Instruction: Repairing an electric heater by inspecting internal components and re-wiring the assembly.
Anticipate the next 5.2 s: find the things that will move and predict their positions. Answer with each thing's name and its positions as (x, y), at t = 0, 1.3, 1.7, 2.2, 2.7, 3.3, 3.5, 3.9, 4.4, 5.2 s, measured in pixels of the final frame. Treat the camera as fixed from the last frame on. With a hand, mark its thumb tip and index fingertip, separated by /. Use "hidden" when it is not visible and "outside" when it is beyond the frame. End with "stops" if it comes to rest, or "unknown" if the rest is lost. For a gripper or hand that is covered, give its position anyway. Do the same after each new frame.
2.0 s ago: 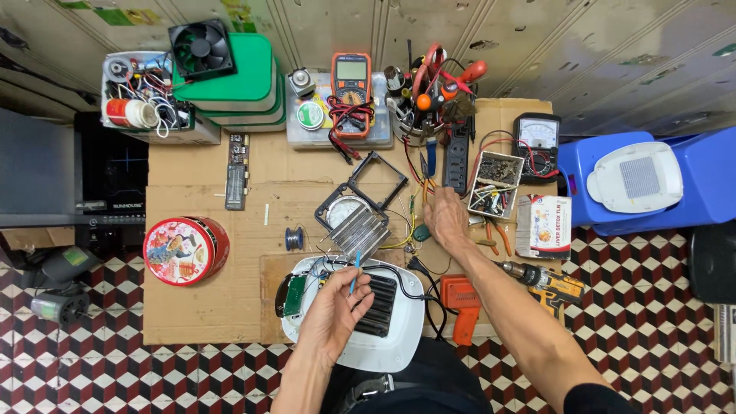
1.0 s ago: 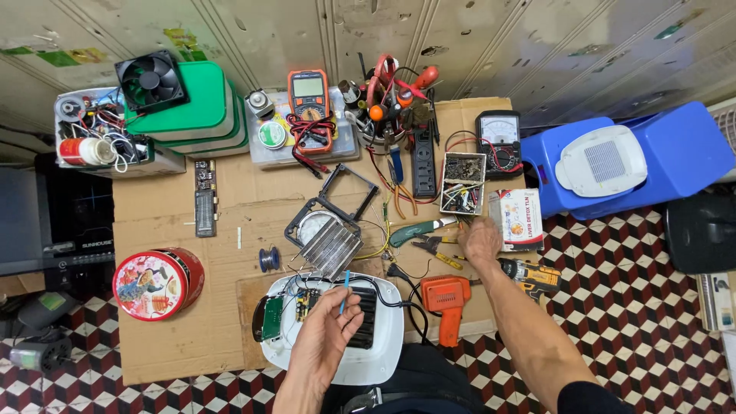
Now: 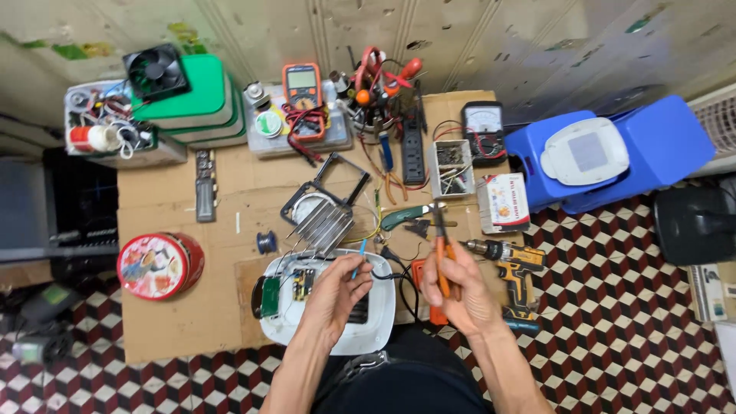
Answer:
blue heat-shrink tube: (361, 252) (359, 270) (373, 283) (365, 276) (374, 267) (363, 269) (366, 272) (366, 278) (360, 285) (361, 282)
orange-handled cutting pliers: (443, 251) (392, 281) (392, 285) (392, 310) (395, 298) (390, 297) stops
left hand: (355, 260)/(359, 260) (354, 280)/(358, 280) (364, 299)/(369, 302) (363, 287)/(364, 284) (370, 279)/(371, 281) (355, 281)/(359, 281) (358, 284)/(362, 283) (360, 289)/(362, 289) (331, 275)/(359, 283) (349, 283)/(360, 283)
right hand: (443, 260)/(435, 248) (393, 284)/(386, 272) (391, 289)/(388, 282) (398, 270)/(374, 278) (406, 267)/(386, 275) (394, 302)/(388, 281) (387, 304)/(379, 281) (382, 303)/(381, 286) (382, 301)/(386, 289) (380, 300)/(387, 292)

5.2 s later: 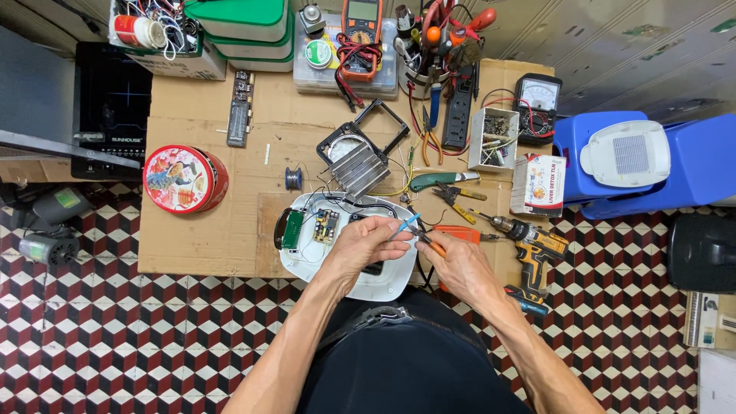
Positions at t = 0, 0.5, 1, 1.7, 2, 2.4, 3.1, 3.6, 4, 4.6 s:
blue heat-shrink tube: (405, 225) (404, 228) (433, 236) (443, 229) (448, 225) (453, 221) (377, 242) (380, 244) (382, 245) (374, 264)
orange-handled cutting pliers: (430, 243) (427, 245) (439, 247) (455, 241) (480, 213) (476, 204) (466, 200) (449, 204) stops
left hand: (394, 223)/(403, 227) (398, 220)/(405, 222) (432, 227)/(433, 231) (432, 228)/(440, 230) (436, 230)/(432, 225) (458, 233)/(450, 216) (379, 245)/(380, 233) (389, 258)/(387, 261) (364, 250)/(365, 247) (326, 259)/(330, 262)
right hand: (420, 247)/(425, 242) (418, 248)/(425, 247) (425, 250)/(443, 264) (444, 241)/(451, 248) (461, 225)/(459, 231) (459, 214)/(457, 219) (462, 202)/(469, 205) (417, 243)/(407, 243) (390, 249)/(383, 244) (386, 261)/(381, 262)

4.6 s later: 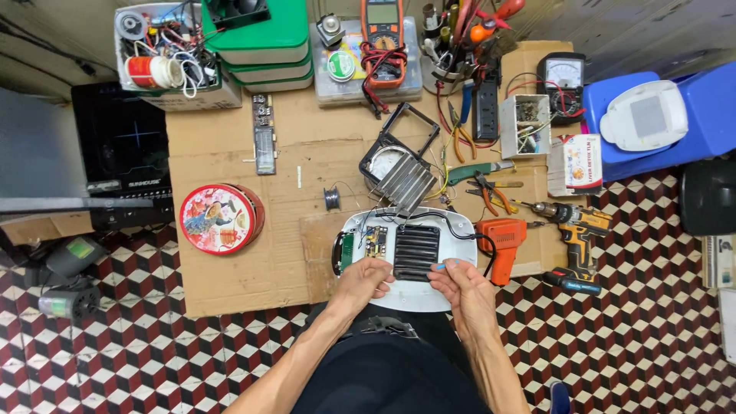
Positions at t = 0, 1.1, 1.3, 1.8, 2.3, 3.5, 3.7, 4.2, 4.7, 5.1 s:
blue heat-shrink tube: (439, 267) (502, 177) (535, 192) (459, 275) (510, 205) (482, 204) (481, 205) (475, 210) stops
yellow wire: (444, 183) (474, 168) (499, 170) (466, 217) (487, 235) (458, 238) stops
left hand: (386, 269)/(389, 271) (413, 231)/(420, 234) (462, 219)/(461, 208) (471, 198)/(483, 195) (473, 252)/(488, 258) (444, 248)/(457, 257) (445, 248)/(459, 257) (445, 244)/(455, 251) (443, 243)/(453, 250) (446, 246)/(452, 243)
right hand: (453, 262)/(445, 263) (497, 164)/(499, 172) (530, 175)/(527, 180) (475, 254)/(461, 254) (523, 211)/(519, 183) (500, 205)/(487, 179) (498, 206)/(486, 180) (486, 210)/(477, 185) (484, 212)/(477, 185) (476, 216)/(478, 188)

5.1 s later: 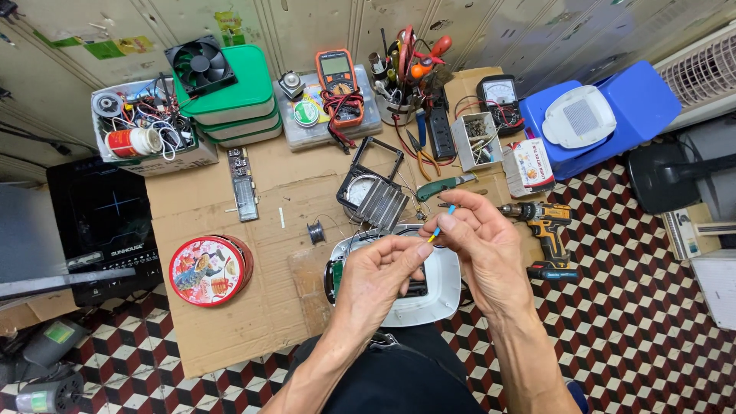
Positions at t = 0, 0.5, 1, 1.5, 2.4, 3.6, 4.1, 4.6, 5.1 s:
blue heat-shrink tube: (444, 220) (401, 211) (404, 226) (429, 254) hidden hidden hidden hidden hidden
yellow wire: (431, 239) (389, 269) (411, 257) (422, 251) (414, 286) (417, 300) (417, 301) (421, 304) (423, 303)
left hand: (426, 251)/(432, 249) (397, 231)/(406, 218) (406, 239)/(412, 237) (415, 226)/(421, 217) (402, 279)/(409, 282) (395, 246)/(396, 243) stops
right hand: (446, 220)/(444, 197) (435, 250)/(425, 224) (410, 276)/(403, 280) (433, 277)/(426, 278) (417, 293)/(412, 284) (408, 245)/(407, 246) stops

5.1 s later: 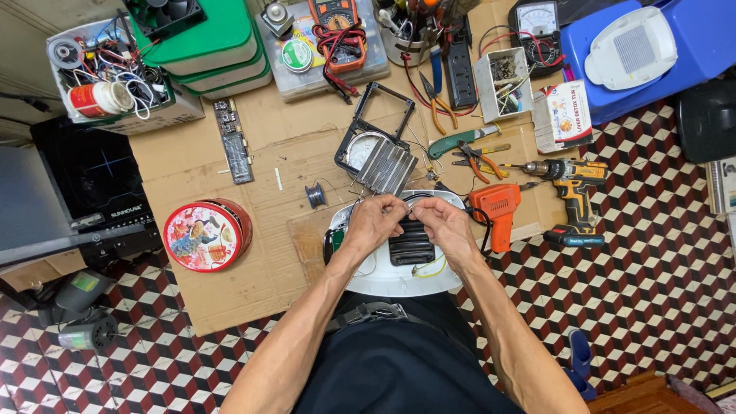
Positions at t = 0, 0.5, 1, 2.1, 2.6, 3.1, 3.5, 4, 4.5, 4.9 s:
left hand: (405, 206)/(405, 213) (404, 206)/(405, 213) (406, 208)/(404, 216) (407, 215)/(407, 210) (403, 221)/(405, 211) (411, 217)/(410, 212) (410, 216)/(404, 217) (410, 221)/(410, 211) (413, 220)/(415, 210) (412, 213)/(409, 210)

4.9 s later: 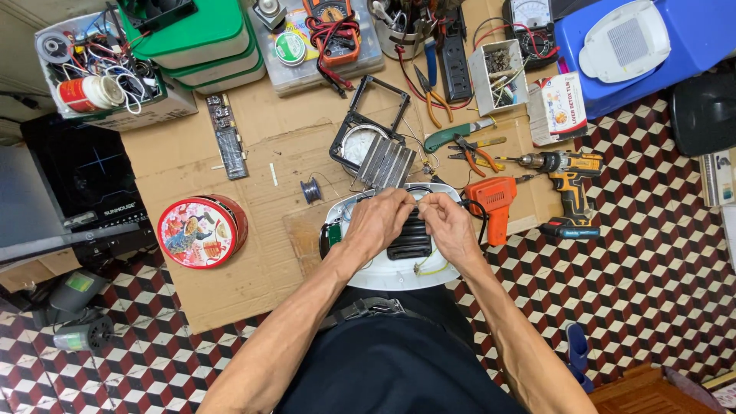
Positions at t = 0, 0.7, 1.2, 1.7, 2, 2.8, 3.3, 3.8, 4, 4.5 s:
yellow wire: (434, 270) (440, 270) (450, 267) (457, 258) (461, 253) (460, 251) (460, 252) (450, 265) (446, 270) (441, 245)
right hand: (422, 206)/(420, 207) (423, 214)/(423, 209) (432, 214)/(426, 213) (426, 215)/(424, 220) (426, 217)/(425, 221) (424, 223)/(429, 221) (423, 221)/(427, 218) (418, 227)/(422, 225) (427, 214)/(427, 218) (423, 214)/(418, 221)

